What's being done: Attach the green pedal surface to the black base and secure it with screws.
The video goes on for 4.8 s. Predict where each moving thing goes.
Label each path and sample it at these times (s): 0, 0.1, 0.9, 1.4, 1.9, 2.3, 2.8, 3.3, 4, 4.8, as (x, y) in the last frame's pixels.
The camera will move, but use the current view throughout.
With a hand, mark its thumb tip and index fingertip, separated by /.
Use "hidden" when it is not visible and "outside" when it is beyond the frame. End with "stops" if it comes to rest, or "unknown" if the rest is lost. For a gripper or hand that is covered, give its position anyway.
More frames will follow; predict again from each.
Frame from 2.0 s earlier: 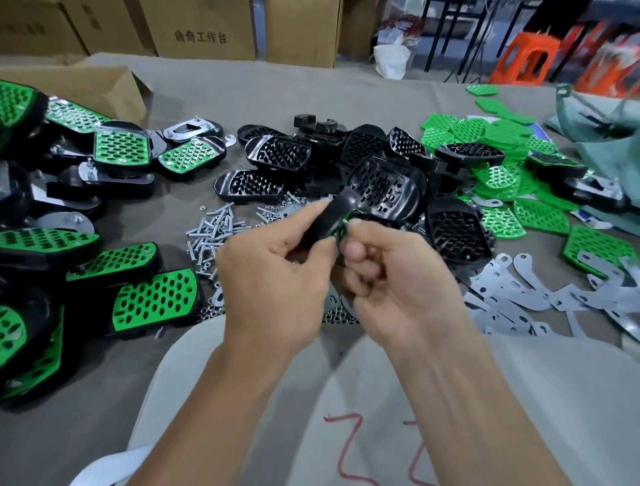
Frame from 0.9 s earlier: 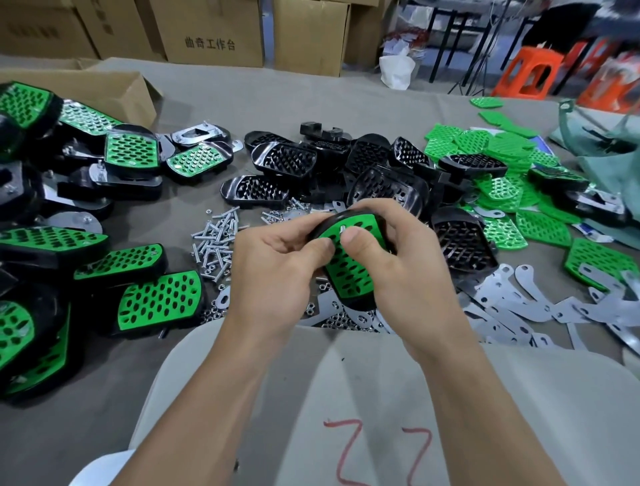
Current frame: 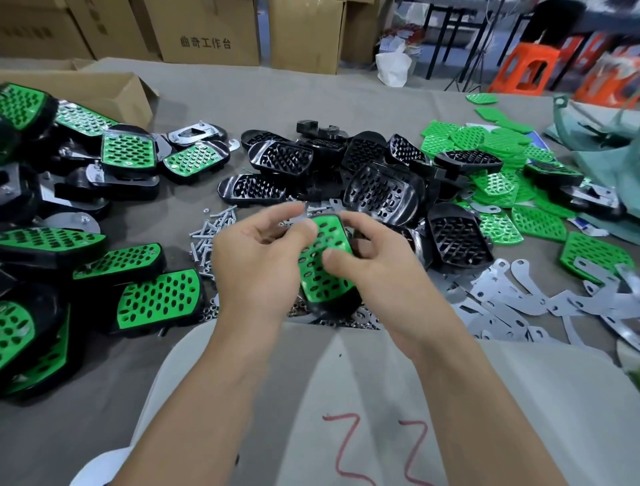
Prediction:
black pedal base with green perforated surface: (328, 265) (317, 251) (348, 239) (330, 262) (267, 215) (309, 235) (329, 249) (337, 257) (339, 262) (261, 217)
small silver screw: hidden hidden hidden hidden hidden (344, 226) (365, 219) (350, 223) hidden hidden
left hand: (312, 222)/(309, 206) (296, 214)/(296, 206) (316, 255)/(330, 241) (330, 230)/(336, 214) (253, 209)/(258, 192) (298, 231)/(302, 201) (320, 239)/(329, 216) (330, 243)/(334, 222) (339, 250)/(355, 220) (248, 205)/(252, 200)
right hand: (328, 258)/(318, 231) (318, 262)/(314, 246) (371, 228)/(370, 208) (343, 230)/(339, 215) (297, 286)/(291, 286) (351, 234)/(348, 230) (380, 222)/(349, 207) (360, 228)/(356, 226) (333, 233)/(346, 231) (348, 243)/(327, 232)

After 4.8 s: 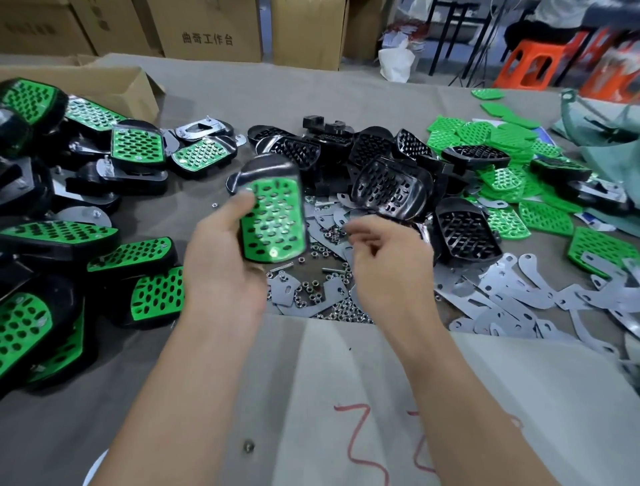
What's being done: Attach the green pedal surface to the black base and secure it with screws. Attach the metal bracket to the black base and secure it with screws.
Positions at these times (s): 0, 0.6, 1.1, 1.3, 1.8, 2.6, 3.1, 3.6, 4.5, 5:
black pedal base with green perforated surface: (272, 210) (306, 223) (329, 241) (328, 240) (331, 242) (369, 237) (438, 317) (424, 380) (430, 376) (432, 363)
small silver screw: hidden hidden (365, 221) (357, 227) (356, 231) hidden hidden hidden hidden hidden
left hand: (260, 198)/(264, 194) (292, 205)/(289, 196) (323, 220)/(316, 205) (322, 218)/(314, 204) (327, 221)/(319, 203) (361, 286)/(371, 209) (361, 325)/(430, 260) (366, 447)/(392, 387) (371, 407)/(396, 384) (397, 372)/(399, 386)
right hand: (357, 237)/(337, 226) (353, 228)/(349, 231) (373, 228)/(370, 223) (365, 235)/(368, 233) (361, 240)/(364, 237) (389, 223)/(377, 222) (449, 323)/(458, 289) (506, 421)/(456, 358) (456, 423)/(454, 421) (469, 407)/(461, 389)

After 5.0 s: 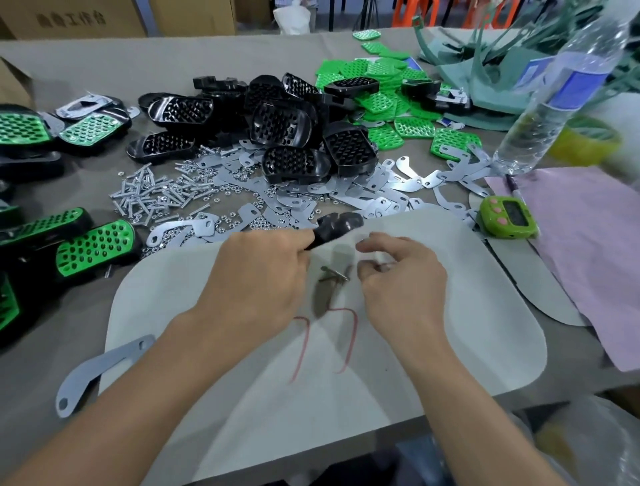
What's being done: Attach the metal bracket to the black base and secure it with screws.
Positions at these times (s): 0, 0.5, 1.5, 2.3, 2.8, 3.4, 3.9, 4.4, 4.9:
black pedal base with green perforated surface: (322, 233) (299, 216) (314, 235) (330, 232) (318, 250) (323, 244) (325, 253) (309, 256) (298, 253)
left hand: (299, 248)/(302, 256) (284, 228)/(271, 247) (298, 245)/(316, 243) (325, 264)/(334, 239) (300, 295)/(325, 249) (292, 266)/(307, 258) (312, 298)/(323, 247) (311, 274)/(291, 222) (314, 278)/(269, 196)
right hand: (360, 262)/(348, 248) (332, 270)/(317, 266) (315, 206)/(305, 207) (322, 203)/(319, 197) (347, 238)/(308, 169) (355, 240)/(330, 239) (347, 265)/(329, 246) (336, 265)/(321, 225) (321, 256)/(291, 223)

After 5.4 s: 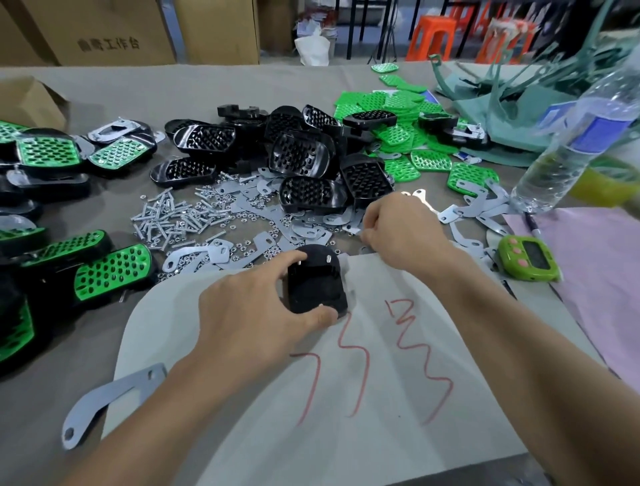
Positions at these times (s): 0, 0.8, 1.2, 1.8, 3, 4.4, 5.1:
curved metal bracket: hidden (339, 261) (329, 272) (331, 273) (326, 266) stops
left hand: (336, 309)/(307, 245) (335, 301)/(292, 229) (334, 313)/(289, 228) (331, 313)/(290, 231) (321, 294)/(301, 240) (307, 302)/(304, 237) (314, 311)/(302, 234)
right hand: (367, 232)/(366, 234) (348, 261)/(342, 244) (339, 267)/(342, 262) (345, 264)/(331, 265) (329, 261)/(321, 252) (318, 258)/(321, 258) (320, 257)/(317, 237)

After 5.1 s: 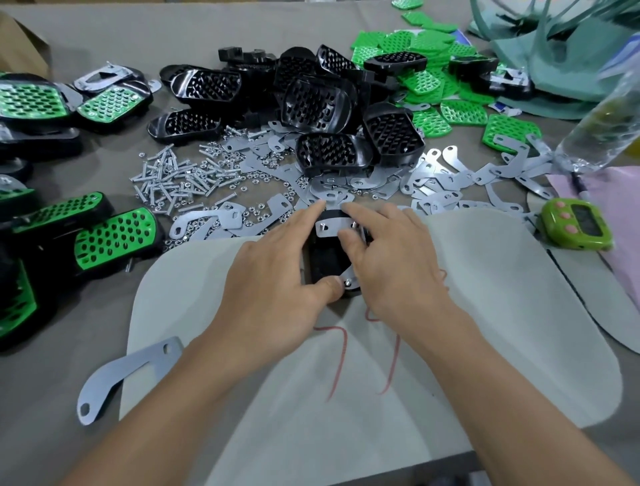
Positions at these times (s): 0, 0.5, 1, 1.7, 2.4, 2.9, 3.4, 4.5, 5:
black pedal base with green perforated surface: (333, 255) (340, 255) (330, 259) (336, 259) (343, 261) (346, 265) stops
curved metal bracket: (347, 234) (357, 249) (347, 251) (352, 244) (360, 244) (362, 245) (363, 247) (368, 252) (372, 253)
curved metal bracket: hidden hidden hidden hidden hidden hidden hidden (319, 151) (363, 183)
left hand: (340, 282)/(325, 196) (330, 287)/(321, 196) (320, 277)/(324, 198) (330, 270)/(312, 200) (355, 312)/(339, 205) (365, 294)/(345, 212) (353, 290)/(327, 193) (352, 293)/(335, 219) (355, 294)/(337, 217)
right hand: (344, 223)/(339, 200) (368, 247)/(354, 205) (352, 251)/(337, 216) (335, 250)/(333, 208) (362, 250)/(342, 207) (358, 249)/(342, 218) (354, 249)/(341, 214) (360, 137)/(354, 147) (384, 171)/(384, 192)

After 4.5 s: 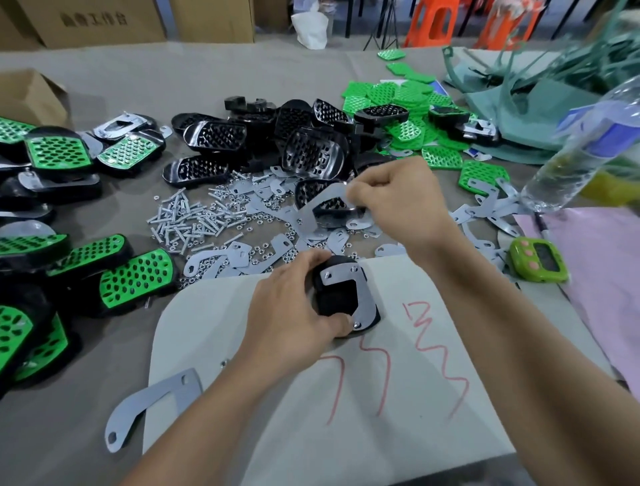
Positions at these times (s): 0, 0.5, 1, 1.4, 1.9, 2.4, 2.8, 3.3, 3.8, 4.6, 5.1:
curved metal bracket: (318, 203) (356, 232) (335, 290) (330, 289) (334, 293) (335, 294) (337, 293) (333, 290) (345, 281) (342, 281) (335, 279)
left hand: (348, 325)/(332, 258) (351, 326)/(333, 257) (346, 322)/(327, 249) (351, 324)/(329, 256) (340, 327)/(337, 268) (342, 325)/(334, 265) (349, 324)/(339, 265) (341, 307)/(345, 265) (341, 280)/(337, 260) (340, 282)/(340, 278) (334, 271)/(334, 268)
right hand: (353, 192)/(347, 201) (373, 223)/(373, 240) (344, 305)/(353, 305) (342, 304)/(349, 311) (348, 317)/(354, 318) (365, 331)/(359, 324) (353, 332)/(347, 316) (357, 331)/(344, 316) (354, 334)/(346, 312) (367, 315)/(358, 315) (369, 318)/(358, 306)

